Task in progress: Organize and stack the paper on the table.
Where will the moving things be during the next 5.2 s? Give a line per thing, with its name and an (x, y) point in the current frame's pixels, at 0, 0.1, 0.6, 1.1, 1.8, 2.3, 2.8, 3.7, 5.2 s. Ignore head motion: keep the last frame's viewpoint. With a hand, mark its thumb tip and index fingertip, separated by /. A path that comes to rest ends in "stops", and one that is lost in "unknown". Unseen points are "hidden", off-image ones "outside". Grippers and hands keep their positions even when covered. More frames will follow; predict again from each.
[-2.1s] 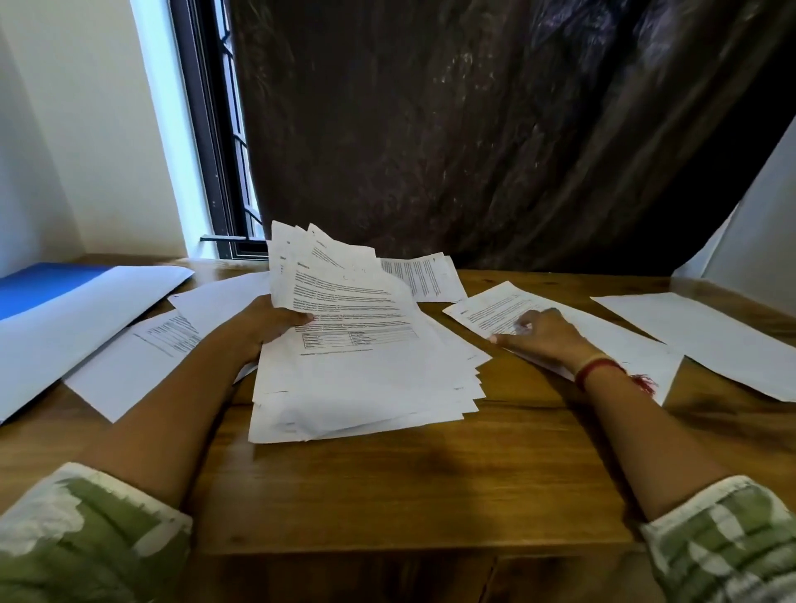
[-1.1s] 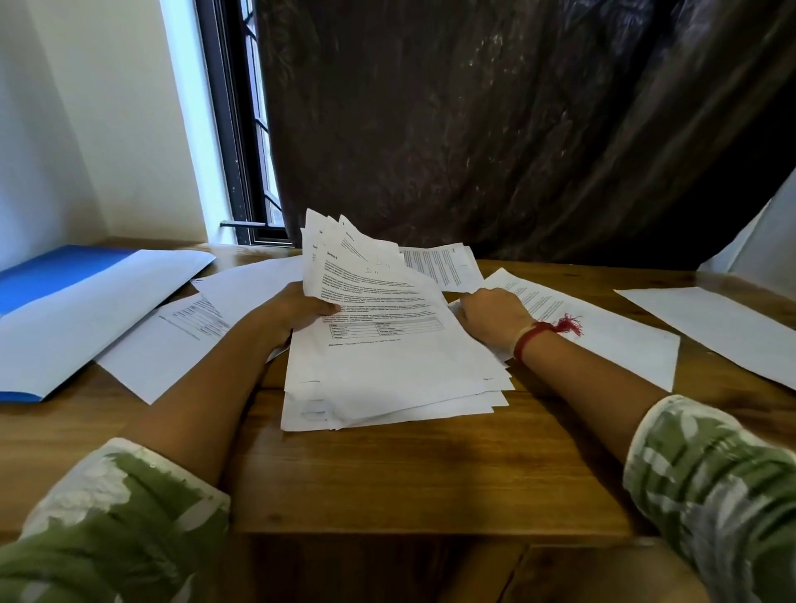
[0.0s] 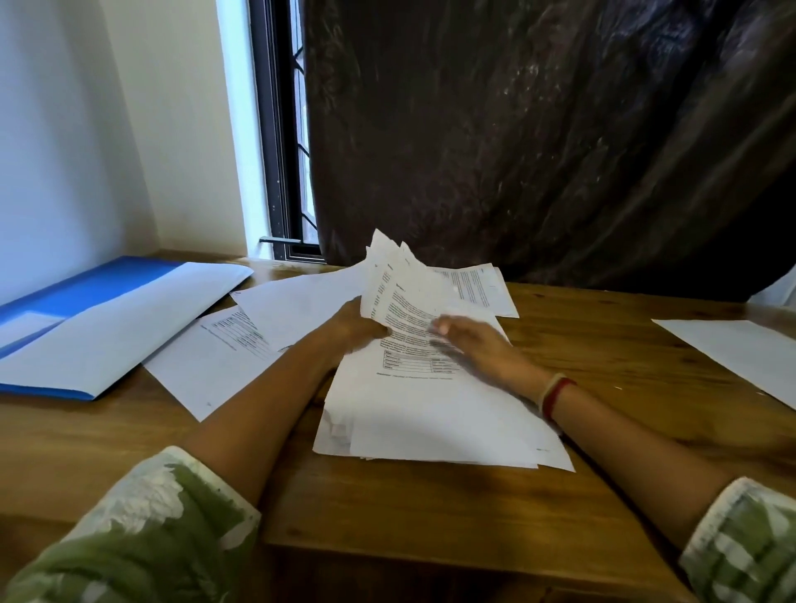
stack of printed papers: (420, 370) (431, 363) (482, 360) (501, 364) (512, 364) (503, 376) (523, 399) (530, 392) (506, 392)
printed white sheet: (301, 305) (301, 305) (301, 305) (319, 300) (356, 279) (441, 278) (447, 337) (494, 360) hidden
printed sheet with title: (218, 358) (218, 358) (218, 358) (218, 358) (218, 358) (218, 358) (218, 358) (218, 358) (468, 351)
left hand: (401, 322)/(397, 307) (395, 323)/(393, 302) (433, 304)/(430, 292) (373, 315)/(345, 292) (345, 277)/(335, 276) (386, 283)/(395, 301) (381, 331)/(395, 310) (528, 337)/(525, 316) (485, 289)/(484, 294)
right hand: (438, 332)/(427, 336) (484, 302)/(483, 295) (569, 302)/(526, 306) (556, 356)/(522, 331) (553, 347)/(540, 331) (558, 365)/(520, 338) (550, 363)/(520, 339) (547, 350)/(527, 337) (534, 355)/(522, 343)

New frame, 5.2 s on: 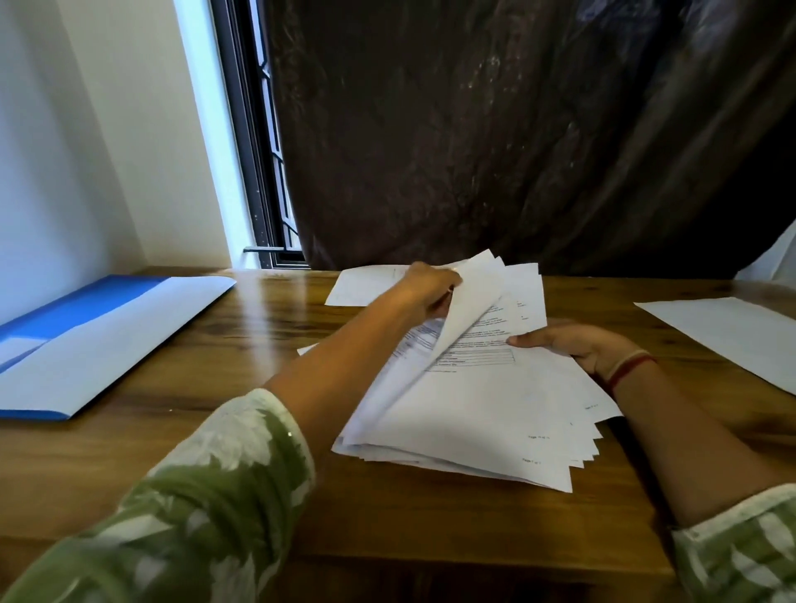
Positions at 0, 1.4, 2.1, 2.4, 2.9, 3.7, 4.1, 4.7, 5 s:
stack of printed papers: (485, 385) (552, 383) (534, 377) (513, 376) (512, 391) (508, 346) (500, 348) (456, 344) (459, 349)
printed sheet with title: (404, 348) (533, 358) hidden hidden hidden hidden hidden hidden hidden
printed white sheet: (371, 285) (411, 283) (379, 287) (360, 304) (459, 356) (504, 319) hidden hidden hidden
printed white sheet: (731, 336) (731, 336) (731, 336) (731, 336) (731, 336) (731, 336) (795, 351) (698, 327) (638, 169)
left hand: (455, 284)/(454, 289) (387, 310)/(379, 283) (374, 297)/(367, 285) (401, 246)/(390, 251) (553, 339)/(528, 347) (460, 320)/(458, 308) (459, 332)/(459, 316) (421, 321)/(417, 308) (422, 323)/(418, 311)
right hand: (510, 347)/(499, 335) (592, 359)/(598, 337) (561, 356)/(566, 339) (546, 354)/(545, 340) (540, 313)/(534, 333) (558, 327)/(558, 320) (679, 346)/(725, 352) (632, 303)/(644, 298) (668, 222)/(660, 223)

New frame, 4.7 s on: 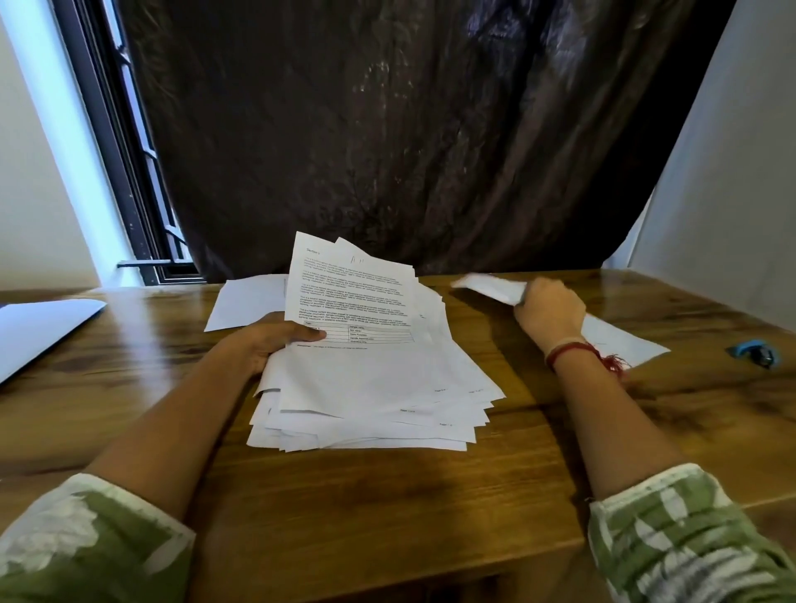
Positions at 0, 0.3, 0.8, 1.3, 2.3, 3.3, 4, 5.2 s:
stack of printed papers: (367, 351) (370, 355) (382, 378) (383, 342) (444, 360) (422, 388) (405, 370) (371, 385)
printed white sheet: (566, 317) (503, 179) (409, 339) (375, 330) hidden hidden hidden hidden
printed white sheet: (251, 301) (251, 301) (251, 301) (251, 301) (281, 297) (298, 355) (380, 351) hidden
left hand: (328, 331)/(324, 317) (328, 333)/(324, 320) (327, 328)/(323, 319) (328, 332)/(330, 314) (275, 319)/(271, 309) (404, 337)/(396, 330) (335, 291)/(297, 282) (298, 327)/(304, 328)
right hand: (523, 296)/(532, 290) (543, 221)/(537, 223) (456, 320)/(459, 325) (439, 301)/(447, 305) (467, 336)/(477, 323) (434, 349)/(428, 338) (434, 341)/(432, 322) (399, 346)/(393, 332)

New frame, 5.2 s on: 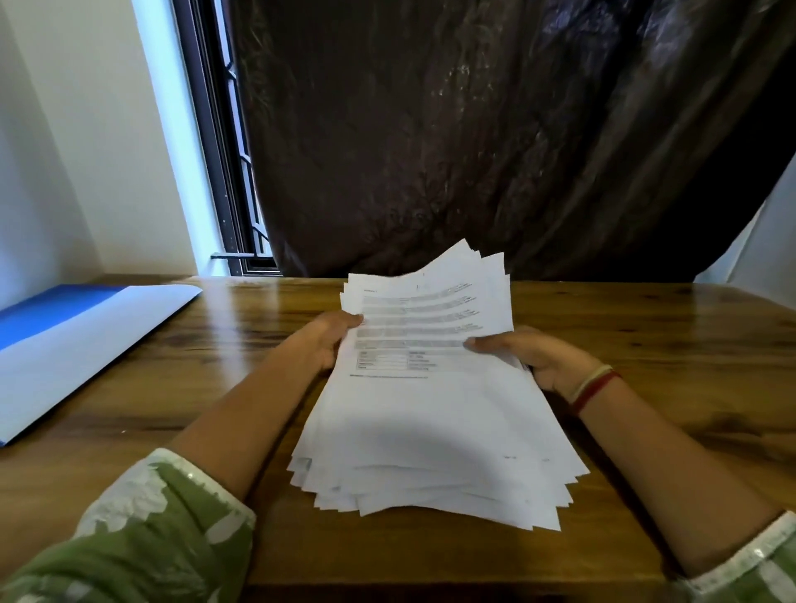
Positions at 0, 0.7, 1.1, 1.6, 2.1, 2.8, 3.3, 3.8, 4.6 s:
stack of printed papers: (433, 385) (431, 362) (432, 371) (446, 363) (453, 382) (458, 342) (456, 342) (458, 351) (460, 352)
printed white sheet: hidden hidden hidden (445, 322) (521, 321) (634, 343) (669, 346) (700, 369) (732, 384)
left hand: (366, 323)/(372, 324) (377, 324)/(378, 321) (386, 328)/(390, 311) (391, 327)/(393, 318) (427, 333)/(426, 320) (423, 320)/(421, 302) (426, 315)/(423, 295) (425, 318)/(427, 301) (429, 320)/(430, 299)
right hand: (464, 349)/(458, 335) (473, 330)/(483, 302) (471, 347)/(476, 315) (500, 323)/(515, 322) (580, 327)/(575, 329) (569, 335)/(594, 327) (598, 339)/(620, 333) (637, 353)/(671, 338) (610, 312)/(631, 307)

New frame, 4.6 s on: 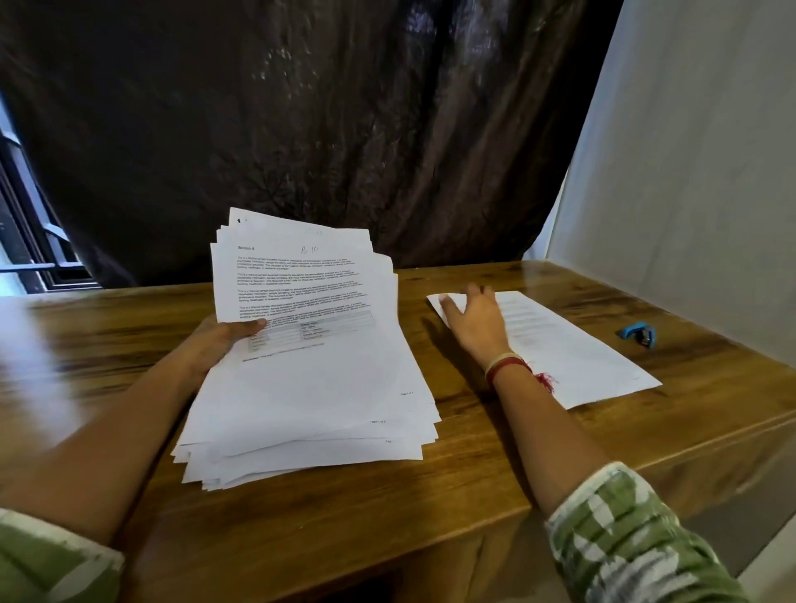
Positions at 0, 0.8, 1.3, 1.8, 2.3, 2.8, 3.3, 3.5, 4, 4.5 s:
stack of printed papers: (308, 351) (257, 365) (157, 382) (162, 371) (170, 374) (221, 347) (267, 321) (284, 338) (280, 348) (252, 347)
printed white sheet: hidden hidden hidden hidden (192, 349) (375, 327) (520, 311) (522, 339) (531, 339) (531, 339)
printed white sheet: hidden (368, 336) (372, 363) (408, 374) stops
left hand: (268, 322)/(272, 300) (232, 332)/(235, 316) (116, 351)/(126, 314) (99, 345)/(104, 319) (103, 344)/(111, 318) unknown
right hand: (440, 294)/(461, 287) (423, 321)/(422, 325) (327, 360)/(341, 331) (290, 312)/(312, 304) (263, 317)/(265, 335) unknown

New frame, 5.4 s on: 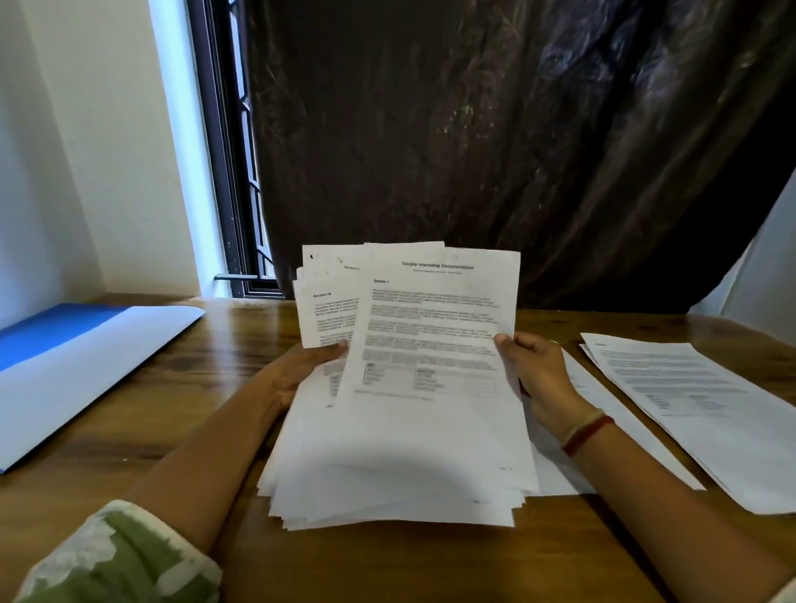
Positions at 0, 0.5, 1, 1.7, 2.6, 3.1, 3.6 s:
stack of printed papers: (379, 392) (293, 372) (226, 357) (269, 385) (324, 398) (382, 357) (431, 322)
printed white sheet: hidden hidden hidden hidden (340, 393) (409, 342) (634, 290)
printed sheet with title: (433, 373) (412, 413) (455, 345) (408, 423) (399, 491) stops
right hand: (497, 336)/(489, 340) (466, 360)/(454, 362) (517, 339)/(505, 321) (435, 376)/(438, 374) (420, 347)/(415, 359) (476, 327)/(474, 331) (714, 331)/(711, 340)

